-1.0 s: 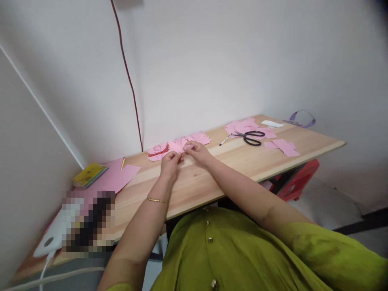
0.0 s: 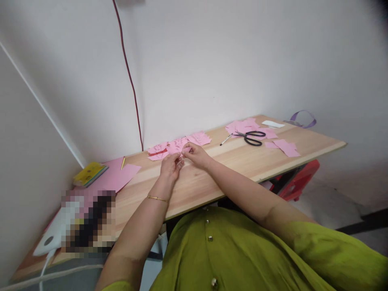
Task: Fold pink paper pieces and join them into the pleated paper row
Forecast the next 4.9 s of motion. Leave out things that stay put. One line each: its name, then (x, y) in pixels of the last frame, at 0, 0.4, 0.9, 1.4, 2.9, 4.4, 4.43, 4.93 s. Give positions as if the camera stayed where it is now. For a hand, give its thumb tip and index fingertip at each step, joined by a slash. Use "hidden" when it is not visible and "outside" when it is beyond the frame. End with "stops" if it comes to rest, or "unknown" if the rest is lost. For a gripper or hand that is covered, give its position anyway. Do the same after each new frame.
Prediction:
small folded pink paper: (183, 153) (184, 152) (184, 151) (184, 152) (185, 157) (185, 158) (186, 158) (184, 161)
left hand: (180, 153)/(176, 154) (180, 153)/(177, 154) (185, 152)/(179, 157) (183, 152)/(179, 156) (183, 152)/(179, 155) (187, 155)/(182, 162) (187, 155)/(182, 161) (184, 155)/(181, 158)

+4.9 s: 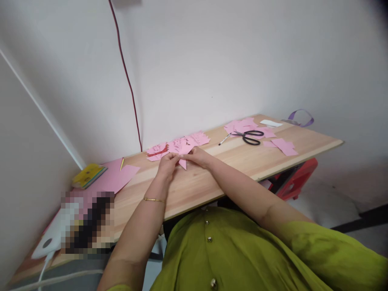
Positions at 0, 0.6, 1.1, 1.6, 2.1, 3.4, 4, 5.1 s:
right hand: (181, 157)/(181, 156) (180, 156)/(182, 155) (181, 156)/(182, 152) (182, 159)/(181, 155) (182, 157)/(181, 155) (183, 155)/(184, 157) (182, 159)/(185, 157) (183, 154)/(190, 157)

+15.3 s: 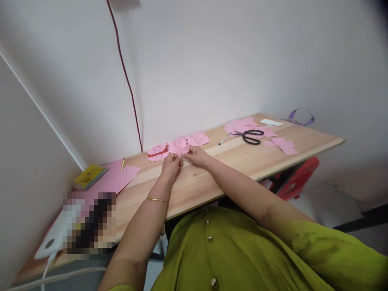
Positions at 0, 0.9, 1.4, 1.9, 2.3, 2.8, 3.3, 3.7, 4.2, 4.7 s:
left hand: (183, 156)/(179, 160) (184, 156)/(180, 161) (183, 155)/(179, 158) (181, 153)/(177, 159) (183, 155)/(179, 158) (181, 155)/(179, 157) (178, 155)/(174, 153) (183, 157)/(177, 158) stops
right hand: (182, 155)/(183, 156) (183, 154)/(185, 155) (182, 158)/(184, 159) (181, 158)/(184, 160) (183, 156)/(185, 156) (184, 153)/(186, 153) (186, 146)/(185, 145) (183, 154)/(184, 154) (181, 153)/(180, 154) (181, 155)/(180, 156)

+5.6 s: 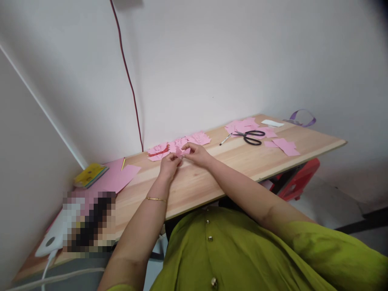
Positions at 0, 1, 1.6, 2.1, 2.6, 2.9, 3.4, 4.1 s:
right hand: (183, 156)/(182, 150) (184, 157)/(184, 155) (183, 156)/(191, 158) (184, 149)/(187, 150) (183, 149)/(187, 157) (185, 148)/(189, 153) (184, 153)/(187, 156) (188, 156)/(181, 156)

